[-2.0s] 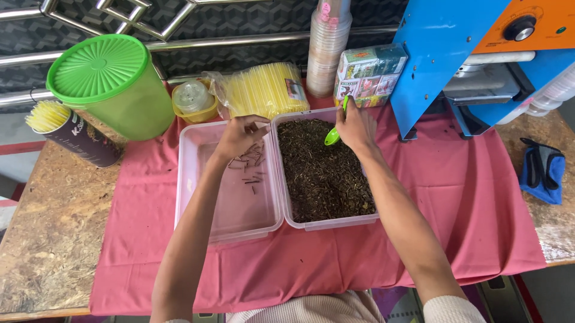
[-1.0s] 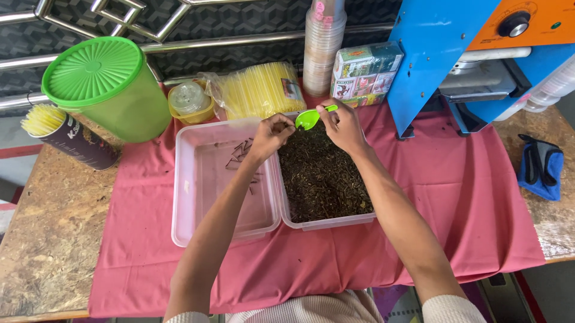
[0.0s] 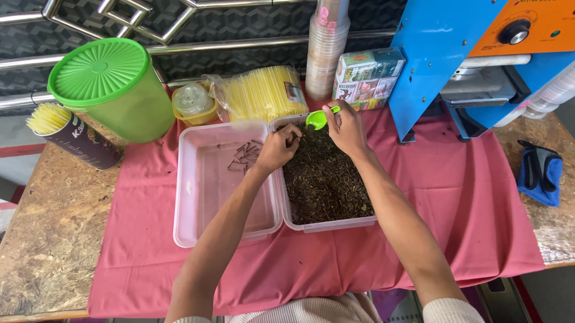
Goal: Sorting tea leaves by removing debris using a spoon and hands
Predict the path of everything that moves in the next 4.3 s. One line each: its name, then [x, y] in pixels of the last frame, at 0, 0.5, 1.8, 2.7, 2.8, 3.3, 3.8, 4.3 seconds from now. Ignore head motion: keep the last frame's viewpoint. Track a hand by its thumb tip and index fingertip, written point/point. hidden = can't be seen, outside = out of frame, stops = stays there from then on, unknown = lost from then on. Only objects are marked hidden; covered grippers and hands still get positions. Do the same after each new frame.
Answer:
green plastic spoon: [320, 118] [325, 130] [322, 126] [322, 124] stops
right hand: [324, 107]/[328, 110] [331, 111]/[338, 124] [327, 111]/[327, 118] [328, 109]/[328, 115] stops

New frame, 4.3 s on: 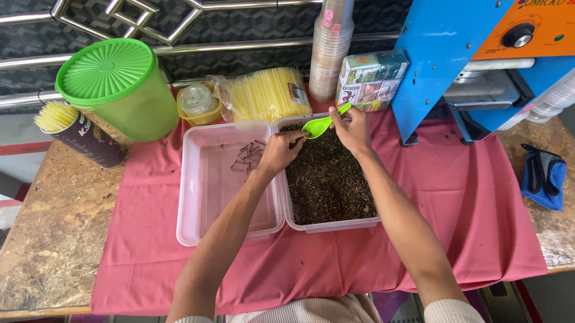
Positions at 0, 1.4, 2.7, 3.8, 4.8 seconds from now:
green plastic spoon: [323, 123] [338, 110] [326, 119] [335, 130] [336, 125]
left hand: [305, 142]/[310, 135] [299, 131]/[296, 136] [301, 133]/[298, 135] [291, 130]/[292, 128] [256, 149]/[251, 147]
right hand: [330, 110]/[330, 114] [337, 112]/[337, 111] [329, 108]/[328, 105] [333, 111]/[333, 111] [338, 105]/[339, 106]

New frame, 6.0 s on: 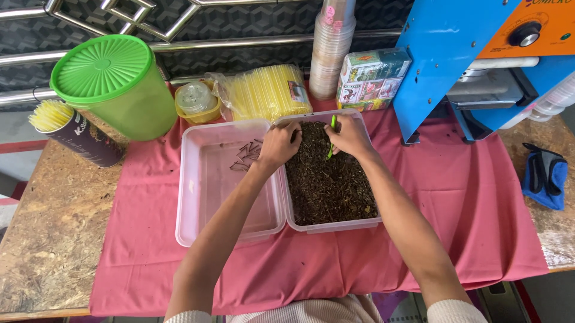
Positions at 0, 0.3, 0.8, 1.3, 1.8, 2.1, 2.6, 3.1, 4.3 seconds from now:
green plastic spoon: [332, 135] [330, 132] [331, 126] [343, 111] [328, 126] [327, 142] [332, 151] [311, 187] [319, 147]
left hand: [300, 134]/[299, 133] [303, 135]/[301, 133] [297, 124]/[291, 132] [287, 118]/[287, 133] [289, 120]/[288, 135] [292, 123]/[291, 138] [294, 123]/[290, 136] [294, 126]/[288, 139] [282, 119]/[286, 131]
right hand: [324, 131]/[329, 139] [324, 136]/[325, 139] [321, 128]/[321, 131] [335, 107]/[336, 107] [330, 109]/[323, 108] [328, 113]/[320, 108] [323, 120]/[313, 121] [314, 181]/[303, 185] [314, 139]/[310, 133]

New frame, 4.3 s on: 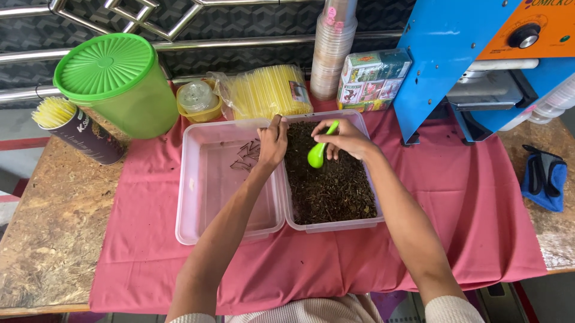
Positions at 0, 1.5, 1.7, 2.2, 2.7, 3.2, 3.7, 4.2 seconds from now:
green plastic spoon: [320, 148] [322, 131] [319, 126] [299, 126] [302, 128] [332, 115] [331, 115] [324, 124]
left hand: [283, 120]/[287, 131] [277, 119]/[284, 129] [279, 119]/[284, 129] [277, 119]/[282, 128] [279, 120]/[282, 129] [278, 119]/[284, 130] [280, 120]/[285, 130] [297, 141]/[301, 140]
right hand: [315, 140]/[311, 134] [321, 118]/[319, 115] [321, 115]/[321, 110] [304, 122]/[300, 118] [302, 125]/[298, 123] [340, 110]/[337, 109] [333, 113]/[334, 110] [333, 117]/[336, 126]

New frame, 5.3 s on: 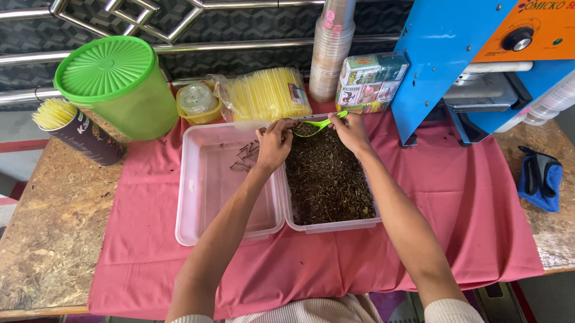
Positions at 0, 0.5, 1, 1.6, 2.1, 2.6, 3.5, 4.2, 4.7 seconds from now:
left hand: [289, 132]/[295, 123] [294, 135]/[299, 128] [298, 139]/[298, 129] [304, 141]/[298, 138] [302, 136]/[299, 137] [295, 130]/[294, 131] [290, 128]/[290, 132] stops

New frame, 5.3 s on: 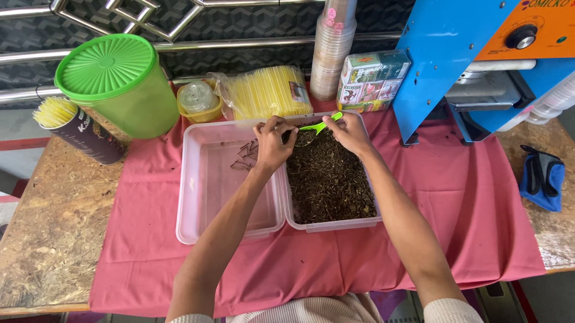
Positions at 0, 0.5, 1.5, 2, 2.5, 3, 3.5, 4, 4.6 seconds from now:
green plastic spoon: [316, 128] [310, 126] [319, 120] [319, 122] [318, 124] [318, 123] [324, 120] [336, 116] [341, 109]
left hand: [295, 128]/[294, 130] [294, 126]/[294, 126] [292, 126]/[292, 126] [294, 127]/[293, 129] [267, 125]/[269, 125] [222, 151]/[225, 149] [218, 152]/[228, 150] [281, 136]/[281, 133] [290, 126]/[288, 125]
right hand: [326, 120]/[330, 129] [319, 125]/[318, 123] [334, 112]/[334, 117] [335, 112]/[336, 121] [331, 111]/[333, 116] [332, 111]/[334, 116] [335, 106]/[335, 112] [345, 101]/[346, 106] [338, 112]/[340, 111]

